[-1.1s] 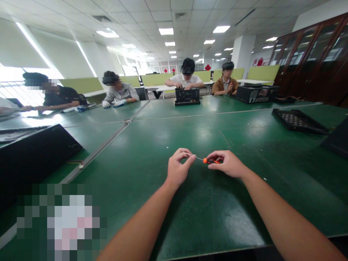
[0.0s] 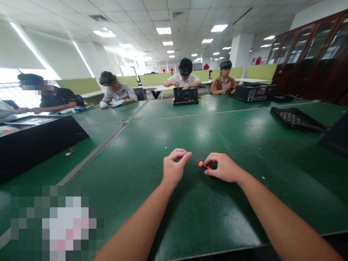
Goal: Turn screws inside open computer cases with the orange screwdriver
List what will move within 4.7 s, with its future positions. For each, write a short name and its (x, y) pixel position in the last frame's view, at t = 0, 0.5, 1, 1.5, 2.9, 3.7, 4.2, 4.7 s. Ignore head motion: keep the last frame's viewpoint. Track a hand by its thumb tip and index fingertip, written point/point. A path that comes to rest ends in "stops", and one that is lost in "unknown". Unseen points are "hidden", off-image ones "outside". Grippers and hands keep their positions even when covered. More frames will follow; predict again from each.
orange and black screwdriver: (204, 165) (210, 159) (202, 167) (210, 158) (208, 166) stops
left hand: (190, 154)/(189, 158) (200, 175)/(196, 176) (191, 154)/(189, 158) (191, 158)/(190, 161) (192, 163)/(191, 164) (192, 172)/(192, 172) (192, 168)/(191, 170) (194, 174)/(193, 174)
right hand: (205, 172)/(204, 168) (213, 158)/(210, 155) (202, 176)/(203, 171) (208, 161)/(211, 158) (208, 169)/(209, 167) (208, 167)/(209, 165) (209, 171)/(209, 169) (209, 168)/(209, 166)

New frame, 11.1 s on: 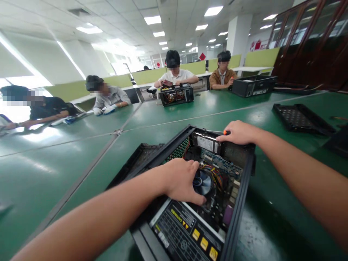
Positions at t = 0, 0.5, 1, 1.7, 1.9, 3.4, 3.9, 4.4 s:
orange and black screwdriver: (226, 133) (240, 147) (262, 168) (262, 168) (262, 168) (193, 164) (192, 165) (191, 170)
open black computer case: (193, 192) (198, 192) (205, 192) (202, 196) stops
round black CPU cooler fan: (201, 181) (193, 197) (194, 202) (195, 201) (195, 201) (186, 200) stops
left hand: (206, 202)/(199, 173) (187, 220)/(193, 181) (179, 214)/(195, 187) (183, 213)/(199, 188) (181, 212)/(196, 188) unknown

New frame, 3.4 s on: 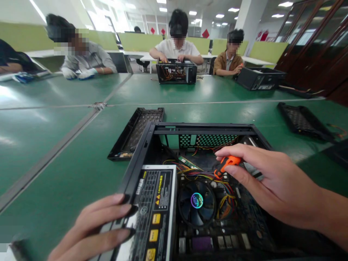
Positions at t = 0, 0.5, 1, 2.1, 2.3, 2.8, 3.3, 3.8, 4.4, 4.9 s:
orange and black screwdriver: (225, 165) (225, 167) (224, 173) (243, 235) (238, 219) (195, 223) (188, 238) (194, 163) (188, 176) (269, 222)
open black computer case: (204, 196) (204, 196) (204, 196) (204, 196) (204, 196) (204, 196) (204, 196) (204, 196) (204, 196) (209, 187)
right hand: (230, 167)/(218, 157) (230, 170)/(217, 160) (229, 174)/(212, 161) (256, 248)/(225, 226) (246, 236)/(221, 208) (202, 230)/(180, 219) outside/(173, 239) (196, 167)/(185, 161) (181, 189)/(178, 178) unknown

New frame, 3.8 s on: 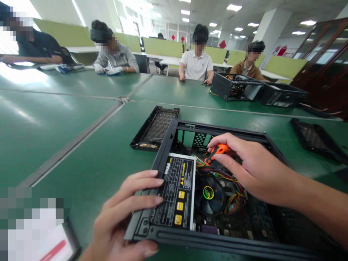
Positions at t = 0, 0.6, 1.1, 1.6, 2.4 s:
orange and black screwdriver: (216, 152) (210, 162) (277, 212) outside (222, 181)
open black computer case: (217, 190) (217, 190) (232, 192) (215, 180) (153, 157)
left hand: (155, 243)/(160, 203) (156, 242)/(161, 203) (156, 236)/(163, 204) (239, 208)/(233, 199) (241, 196)/(208, 180)
right hand: (218, 156)/(210, 149) (204, 171)/(201, 162) unknown

